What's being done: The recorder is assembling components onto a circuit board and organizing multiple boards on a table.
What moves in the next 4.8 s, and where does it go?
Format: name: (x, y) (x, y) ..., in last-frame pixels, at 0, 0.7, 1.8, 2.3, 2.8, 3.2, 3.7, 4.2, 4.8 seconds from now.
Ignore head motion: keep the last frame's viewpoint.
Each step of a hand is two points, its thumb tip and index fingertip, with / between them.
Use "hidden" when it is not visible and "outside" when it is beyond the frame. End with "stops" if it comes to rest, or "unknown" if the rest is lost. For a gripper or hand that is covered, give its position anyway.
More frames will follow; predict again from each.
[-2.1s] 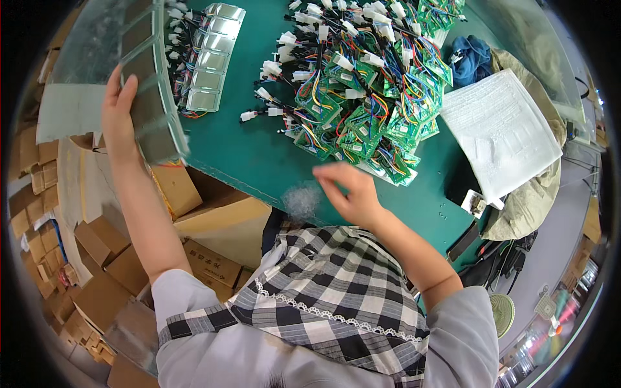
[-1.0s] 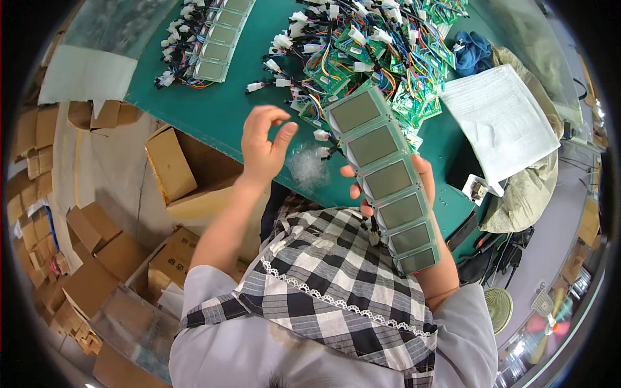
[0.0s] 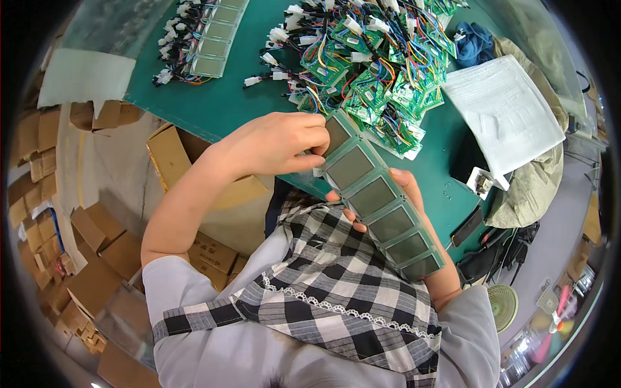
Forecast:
green circuit board strip with LCD screens and wires: (377, 202) (382, 202) (385, 200) (398, 186) (387, 197) (395, 191) (384, 190) (382, 192) (395, 179)
left hand: (315, 162)/(310, 151) (315, 160)/(311, 154) (325, 167)/(319, 143) (304, 168)/(303, 159) (350, 183)/(346, 162) (318, 139)/(319, 135) (362, 203)/(361, 181) (359, 197)/(355, 183) (290, 168)/(294, 163)
right hand: (396, 165)/(340, 166) (397, 166)/(341, 167) (402, 165)/(350, 164) (420, 151)/(374, 142) (399, 157)/(360, 157) (409, 151)/(368, 146) (397, 149)/(362, 149) (390, 151)/(358, 159) (409, 137)/(368, 131)

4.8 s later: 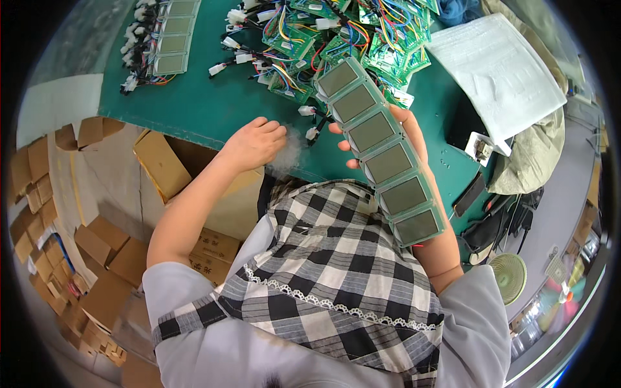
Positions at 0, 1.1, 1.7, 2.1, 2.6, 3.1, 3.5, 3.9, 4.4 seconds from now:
green circuit board strip with LCD screens and wires: (381, 152) (377, 143) (367, 141) (373, 136) (365, 133) (364, 133) (377, 154) (430, 103) (413, 85)
left hand: (271, 152)/(274, 146) (277, 156)/(273, 149) (370, 197)/(369, 182) (284, 165)/(282, 159) (385, 228)/(388, 211) (382, 228)/(386, 211) (405, 252)/(396, 236) (446, 219)/(431, 204) (433, 195)/(425, 192)
right hand: (392, 104)/(345, 102) (383, 95)/(340, 92) (373, 93)/(333, 93) (380, 93)/(339, 87) (375, 88)/(331, 89) (373, 88)/(330, 85) (395, 109)/(346, 102) (450, 51)/(396, 23) (448, 32)/(401, 1)

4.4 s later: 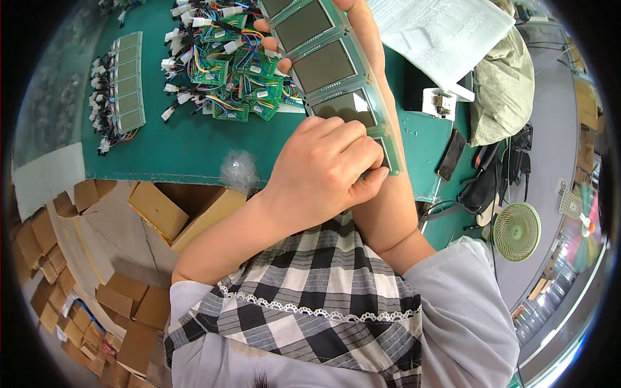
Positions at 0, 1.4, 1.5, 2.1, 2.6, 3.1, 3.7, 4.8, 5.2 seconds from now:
green circuit board strip with LCD screens and wires: (325, 66) (345, 59) (345, 66) (245, 184) (250, 143) (159, 105) (161, 113) (193, 86) (184, 87)
small green circuit board with wires: hidden hidden hidden hidden (260, 36) outside hidden hidden hidden
left hand: (379, 168)/(363, 168) (240, 170)/(235, 166) (245, 175)/(237, 169) (228, 193)/(251, 170) (242, 136)/(263, 127) (140, 95)/(160, 78) (136, 70)/(155, 65) (162, 106)/(177, 101) (166, 79)/(181, 78)
right hand: outside (395, 0)/outside (400, 4)/outside (283, 178)/(257, 117) (284, 41)/(271, 2) outside outside (185, 11)/outside (165, 52)/(185, 39)

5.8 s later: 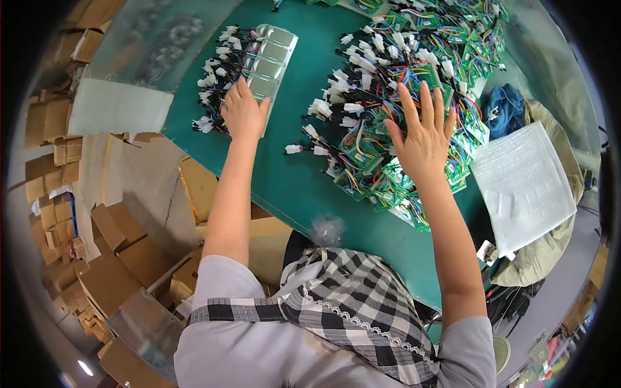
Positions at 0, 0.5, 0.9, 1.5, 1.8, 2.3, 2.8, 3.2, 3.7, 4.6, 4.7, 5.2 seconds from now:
green circuit board strip with LCD screens and wires: (265, 78) (238, 71) (390, 176) (399, 241) (402, 249) (409, 244) (400, 251) (408, 243) (414, 243) (410, 246) (411, 247) (414, 240)
wad of clear plastic film: (327, 230) (327, 230) (327, 230) (327, 230) (327, 230) (327, 230) (337, 226) (343, 224) (349, 221) (350, 211) stops
left hand: (271, 97)/(250, 80) (236, 78)/(232, 78) (364, 208)/(365, 202) (355, 214)/(351, 192) (359, 215)/(353, 201) (352, 232)/(352, 222) (371, 238)/(371, 226) (337, 239)/(339, 230) (349, 205)/(342, 201) (391, 247)/(392, 236) (384, 234)/(383, 226) (384, 255)/(387, 242)
right hand: (390, 121)/(402, 86) (394, 131)/(407, 100) (424, 132)/(365, 115) (405, 211)/(371, 216) (406, 219)/(374, 222) (417, 214)/(389, 213) (404, 221)/(379, 224) (419, 211)/(391, 210) (426, 213)/(401, 207) (419, 215)/(398, 216) (417, 216)/(394, 217) (423, 204)/(399, 201)

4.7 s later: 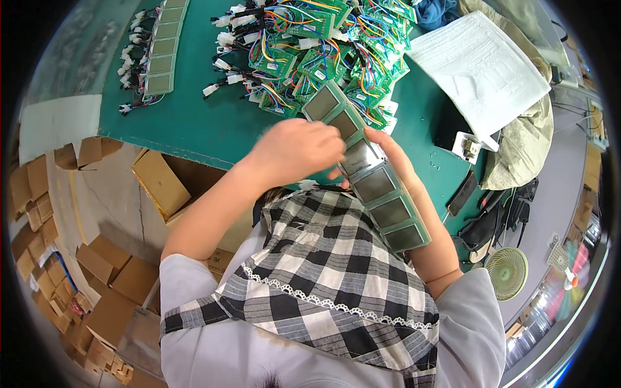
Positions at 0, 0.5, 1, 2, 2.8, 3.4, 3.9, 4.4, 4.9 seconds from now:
green circuit board strip with LCD screens and wires: (368, 170) (370, 160) (366, 160) (427, 139) (397, 101) (399, 95) (427, 85) (463, 88) (442, 88)
left hand: (329, 162)/(323, 153) (339, 188)/(337, 170) (357, 195)/(350, 173) (258, 134)/(258, 134) (367, 168)/(374, 160) (405, 189)/(393, 164) (418, 168)/(411, 160) (265, 165)/(262, 164) (389, 188)/(396, 173)
right hand: (366, 127)/(336, 136) (371, 110)/(338, 115) (364, 111)/(337, 115) (466, 104)/(414, 73) (438, 57)/(384, 34) (434, 48)/(391, 33) (473, 34)/(426, 18) (507, 65)/(477, 25) (491, 56)/(455, 19)

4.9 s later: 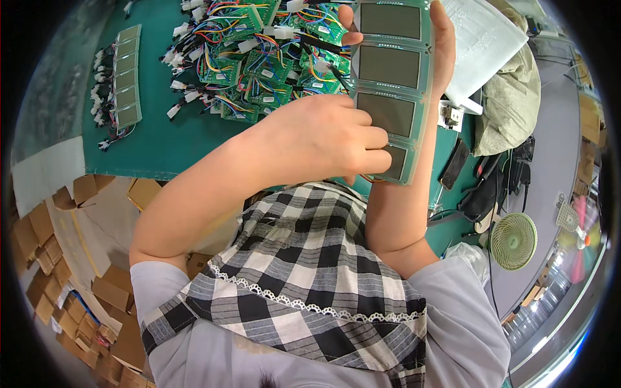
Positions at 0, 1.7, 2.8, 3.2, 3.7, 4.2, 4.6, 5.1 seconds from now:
green circuit board strip with LCD screens and wires: (390, 53) (362, 98) (288, 126) (259, 150) (239, 175) (202, 154) (230, 155) (182, 67)
small green circuit board with wires: hidden hidden hidden hidden hidden hidden (209, 43) outside
left hand: (353, 174)/(355, 157) (286, 117)/(279, 105) (253, 188)/(277, 152) (238, 147)/(244, 139) (210, 170)/(222, 167) (174, 166)/(185, 158) (181, 114)/(204, 128) outside/(173, 30)
right hand: (440, 5)/outside (413, 58)/(354, 26) (301, 49)/(323, 6) (249, 49)/(262, 24) (252, 40)/(269, 26) (192, 74)/(198, 13) (211, 48)/(211, 12) outside

